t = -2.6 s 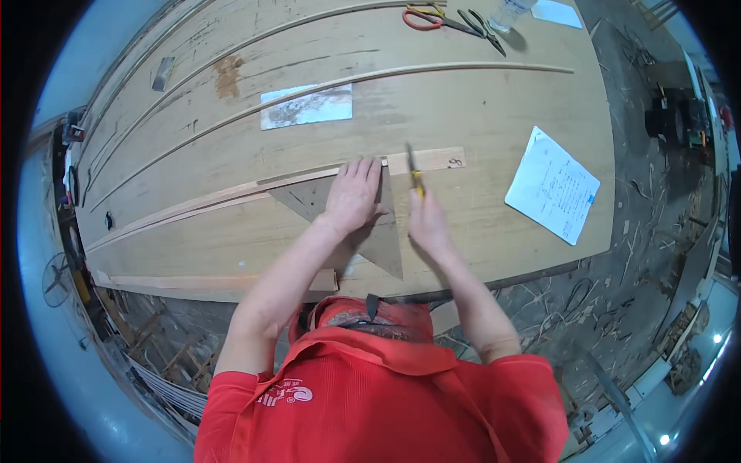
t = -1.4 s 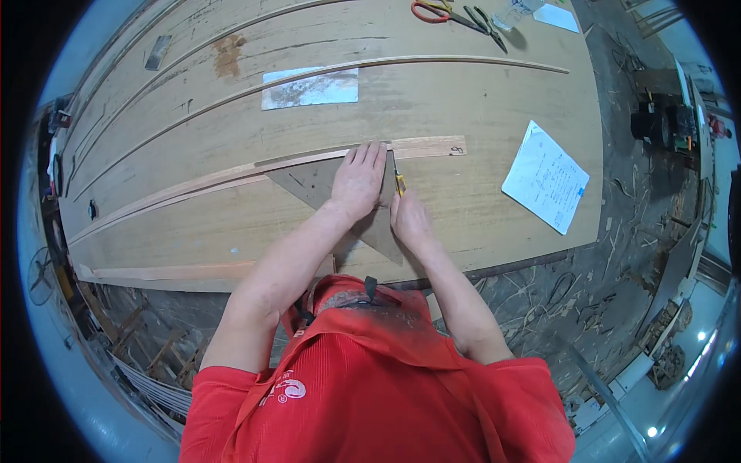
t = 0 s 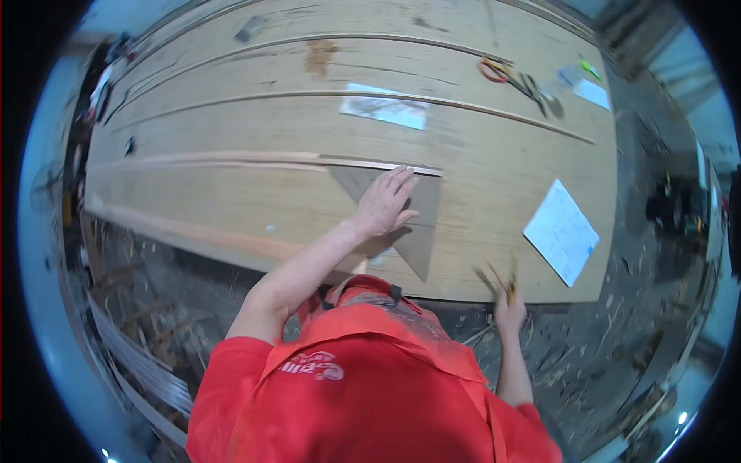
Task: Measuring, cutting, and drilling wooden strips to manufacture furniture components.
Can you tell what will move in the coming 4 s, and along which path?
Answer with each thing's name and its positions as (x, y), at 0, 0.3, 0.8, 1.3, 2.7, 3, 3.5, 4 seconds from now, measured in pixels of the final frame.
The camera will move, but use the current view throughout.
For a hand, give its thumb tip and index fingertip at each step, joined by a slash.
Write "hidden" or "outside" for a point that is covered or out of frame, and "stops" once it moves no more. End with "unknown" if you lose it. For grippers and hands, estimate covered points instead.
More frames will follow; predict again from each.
yellow utility knife: (512, 287) (484, 275) (430, 250) (440, 245) (506, 311) (501, 306) (501, 258) (514, 266)
brown triangular set square: (403, 208) (403, 208) (398, 198) (392, 193) (491, 232) (489, 234) (492, 221) (492, 221)
long thin wooden strip: (295, 156) (295, 156) (255, 151) (217, 157) (296, 75) (311, 71) (326, 70) (326, 70)
left hand: (409, 215)/(411, 177) (317, 190)/(312, 181) (304, 156)/(305, 151) (277, 154)/(273, 146) (344, 73)/(343, 69) (349, 78)/(347, 69) (319, 259)/(316, 253) (378, 315)/(379, 308)
right hand: (502, 291)/(510, 285) (509, 382)/(514, 387) (422, 259)/(449, 245) (430, 257)/(452, 251) (493, 305)/(497, 307) (484, 297)/(488, 301) (489, 260)/(501, 261) (488, 344)/(499, 343)

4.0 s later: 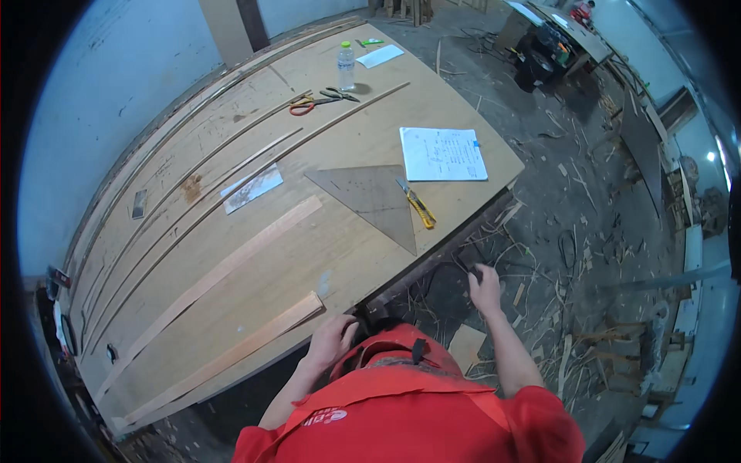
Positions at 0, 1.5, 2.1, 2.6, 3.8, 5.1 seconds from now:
left hand: (355, 326)/(352, 321) (591, 173)/(589, 178) (557, 95)/(556, 99) (507, 40)/(507, 42) outside (188, 67)/(187, 70)
right hand: (471, 275)/(478, 266) (584, 184)/(584, 180) (553, 105)/(551, 104) (504, 48)/(498, 53) outside (158, 67)/(161, 68)

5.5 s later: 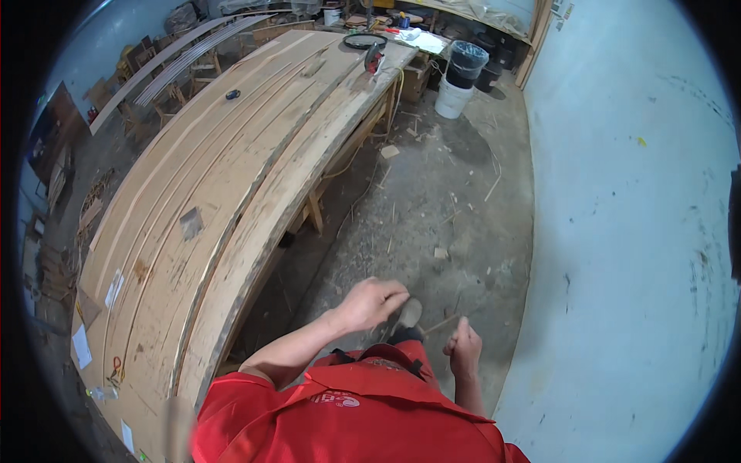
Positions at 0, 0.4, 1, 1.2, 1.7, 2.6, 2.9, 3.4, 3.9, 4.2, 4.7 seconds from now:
red and white clothes iron: (374, 58) (374, 58) (374, 58) (374, 58) (394, 40) (418, 65) (406, 58) (412, 51) stops
left hand: (398, 296)/(398, 296) (420, 196)/(418, 198) (366, 102)/(364, 108) (361, 106)/(359, 113) (364, 89)/(364, 95) (395, 68)/(394, 70) (399, 70)/(399, 72) (399, 71)/(399, 73) (409, 64)/(406, 66) (355, 105)/(358, 108) (345, 118)/(348, 123)
right hand: (460, 322)/(453, 337) (480, 188)/(476, 193) (396, 80)/(396, 83) (380, 77)/(383, 74) (387, 44)/(390, 51) (419, 79)/(416, 76) (402, 71)/(402, 73) (433, 64)/(433, 67) (385, 57)/(383, 59) (374, 81)/(370, 83) (376, 87)/(371, 87)

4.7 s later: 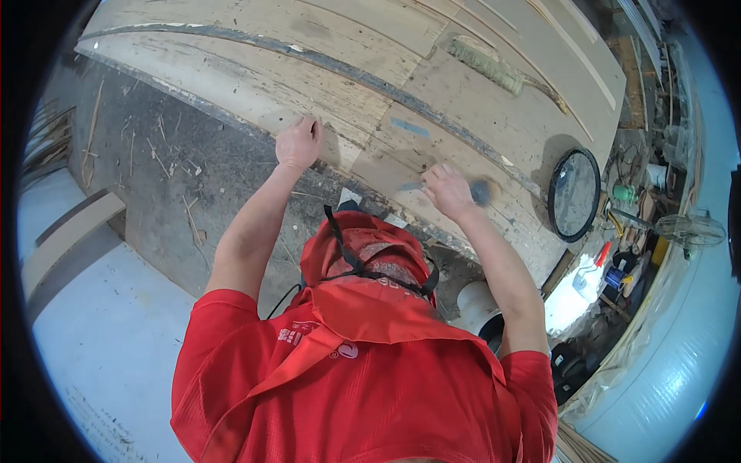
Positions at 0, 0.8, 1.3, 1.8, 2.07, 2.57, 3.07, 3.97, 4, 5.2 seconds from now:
small metal blade: (409, 127) (405, 125) (403, 126) (434, 167) (541, 280) hidden hidden hidden hidden hidden
small metal blade: (412, 186) (404, 132) (401, 127) (426, 163) (534, 271) hidden hidden hidden hidden hidden
flat wooden scrap slat: (388, 23) (388, 23) (388, 23) (388, 23) (388, 23) (388, 23) (388, 23) (388, 23) (388, 23) (149, 142)
left hand: (319, 121)/(313, 129) (322, 124)/(316, 130) (320, 127)/(314, 127) (304, 112)/(297, 110) (321, 101)/(310, 102) (391, 158)/(374, 157) (385, 202)/(371, 207) (258, 283)/(264, 295) (257, 283)/(263, 295) (171, 154)/(194, 145)
right hand: (425, 192)/(426, 183) (416, 142)/(420, 138) (413, 138)/(416, 135) (423, 181)/(425, 178) (519, 279)/(522, 277) (553, 394)/(553, 398) (479, 302)/(479, 295) (432, 100)/(434, 94) (425, 88)/(428, 82) (227, 170)/(245, 165)

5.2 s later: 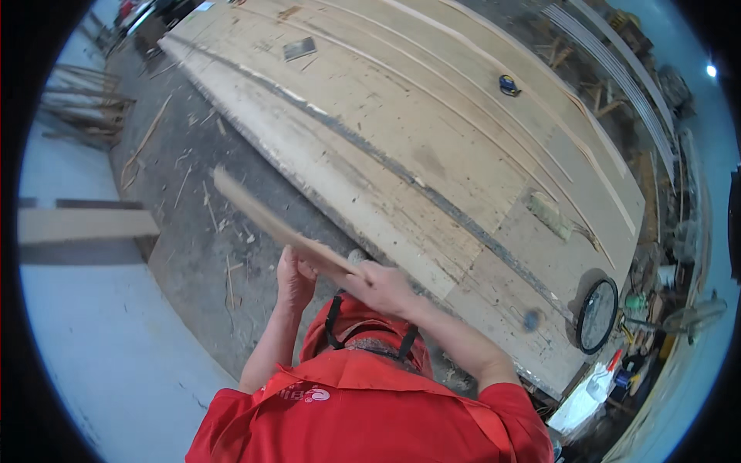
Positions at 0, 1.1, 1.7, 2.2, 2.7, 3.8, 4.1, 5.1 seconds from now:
flat wooden scrap slat: (289, 234) (429, 280) (337, 252) stops
wooden-handled hand brush: (553, 218) (553, 218) (553, 218) (553, 218) (553, 216) (319, 175) (345, 147) (439, 270)
long metal straightedge bar: (376, 154) (376, 154) (376, 154) (376, 154) (376, 154) (309, 123) (313, 102) (366, 101)
left hand: (288, 245)/(307, 241) (321, 324)/(321, 322) (289, 332)/(292, 335) (266, 295)/(265, 302) (276, 290)/(273, 297) (276, 107)/(284, 98) (287, 85)/(292, 80) (353, 89)/(360, 79)
right hand: (350, 281)/(363, 279) (408, 349)/(414, 353) (407, 366)/(408, 365) (549, 254)/(557, 247) (568, 240)/(573, 222) (335, 238)/(344, 229) (341, 205)/(336, 212) (404, 309)/(395, 316)

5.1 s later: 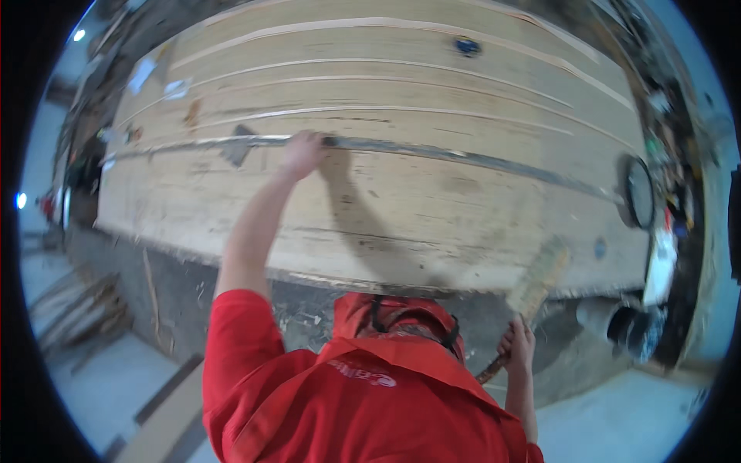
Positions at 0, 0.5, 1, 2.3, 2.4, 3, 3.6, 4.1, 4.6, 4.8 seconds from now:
wooden-handled hand brush: (536, 284) (510, 272) (495, 275) (596, 258) (609, 243) (538, 209) (548, 238) (449, 249) (384, 242) (402, 274)
long metal straightedge bar: (330, 142) (326, 135) (331, 115) (320, 106) stops
left hand: (324, 153)/(320, 137) (325, 142)/(322, 129) (325, 122)/(319, 113) (479, 306)/(479, 297) (473, 308)/(472, 299) (374, 314)/(372, 308) (312, 333)/(311, 332) (333, 329)/(332, 328) (313, 336)/(310, 335) (274, 343)/(273, 343)
right hand: (516, 317)/(513, 326) (496, 311)/(491, 322) (472, 321)/(469, 324) (571, 301)/(566, 305) (590, 288)/(584, 295) (524, 258)/(520, 268) (525, 285)/(522, 290) (458, 312)/(457, 317) (427, 303)/(429, 314) (456, 305)/(464, 329)

